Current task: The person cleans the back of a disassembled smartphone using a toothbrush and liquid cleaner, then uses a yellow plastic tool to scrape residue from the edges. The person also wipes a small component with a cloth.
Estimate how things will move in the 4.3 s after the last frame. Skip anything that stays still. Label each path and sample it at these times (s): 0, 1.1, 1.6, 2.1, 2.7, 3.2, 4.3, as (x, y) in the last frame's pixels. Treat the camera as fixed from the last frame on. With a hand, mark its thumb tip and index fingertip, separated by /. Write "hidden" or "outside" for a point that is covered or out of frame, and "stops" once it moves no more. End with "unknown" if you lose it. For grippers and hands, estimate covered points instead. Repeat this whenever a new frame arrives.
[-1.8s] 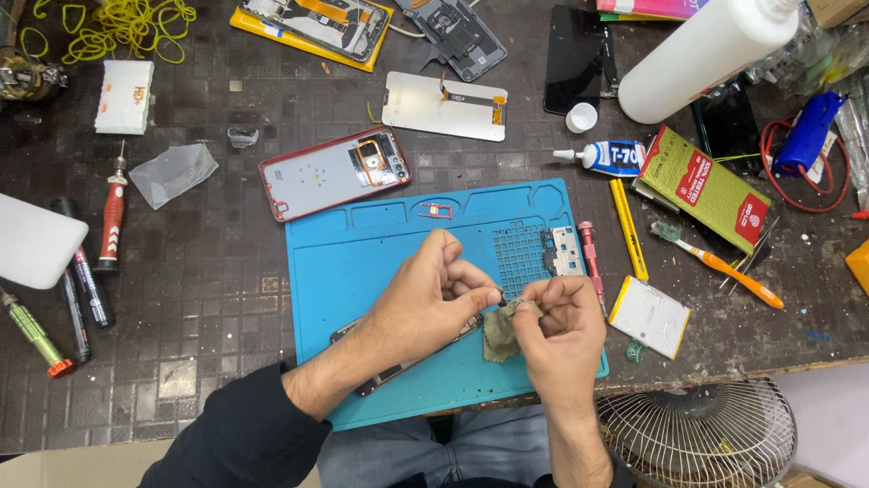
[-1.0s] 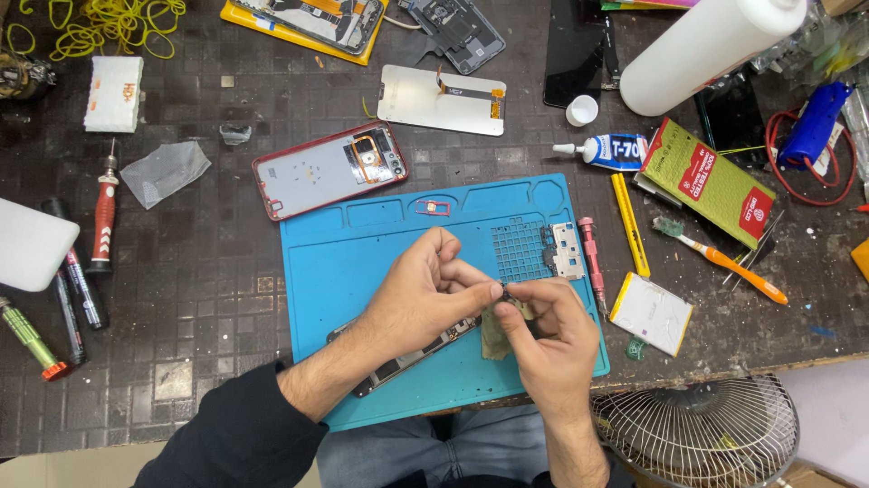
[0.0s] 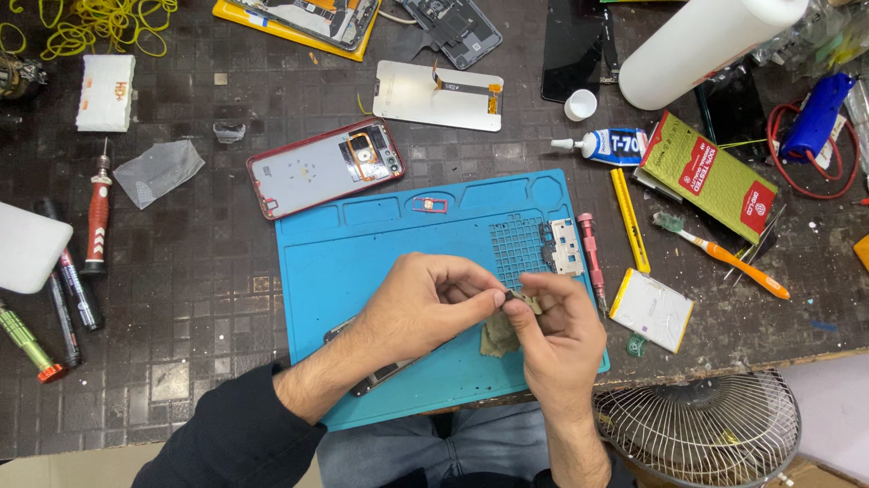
olive-green cloth: (501, 329) (505, 324) (504, 324) (500, 327) (524, 283) stops
left hand: (496, 299)/(502, 296) (496, 298)/(496, 298) (496, 298)/(497, 298) (494, 297)/(496, 297) (492, 314)/(493, 317) (492, 317)/(497, 315) (500, 317)/(497, 304)
right hand: (514, 301)/(526, 284) (524, 296)/(528, 285) (521, 297)/(523, 287) (516, 298)/(525, 289) (500, 320)/(507, 301) (511, 317)/(518, 303) (520, 313)/(528, 301)

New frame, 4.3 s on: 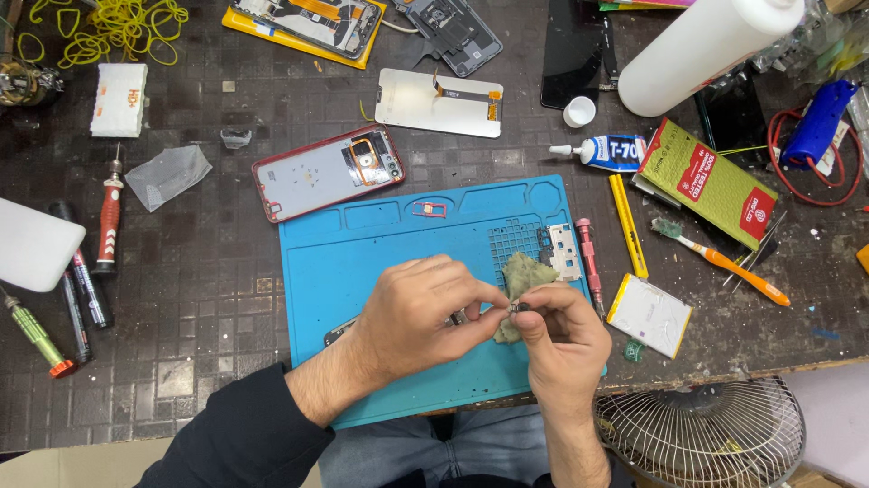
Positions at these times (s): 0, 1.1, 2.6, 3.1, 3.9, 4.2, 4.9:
olive-green cloth: (524, 283) (524, 283) (524, 283) (524, 293) (503, 305) (511, 288) (520, 294)
small black phone component: (519, 308) (517, 310) (523, 307) (499, 274) (502, 287) (511, 295) (509, 300)
left hand: (499, 317)/(495, 304) (502, 319)/(505, 303) (504, 314)/(512, 301) (488, 279)/(493, 279) (493, 296)/(493, 285) (500, 304)/(500, 293) (500, 310)/(495, 299)
right hand: (519, 314)/(528, 302) (517, 319)/(526, 304) (521, 317)/(533, 302) (508, 297)/(525, 282) (520, 302)/(518, 287) (513, 301)/(523, 292) (526, 301)/(538, 301)

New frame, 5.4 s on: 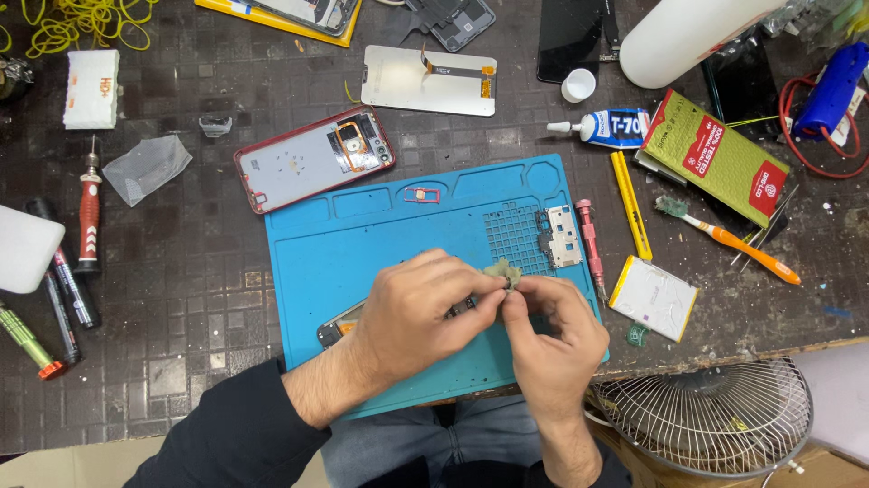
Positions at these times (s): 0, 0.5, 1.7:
olive-green cloth: (504, 277) (509, 280) (584, 272)
right hand: (511, 294)/(521, 284) (512, 303)/(523, 302) (623, 283)/(611, 264)

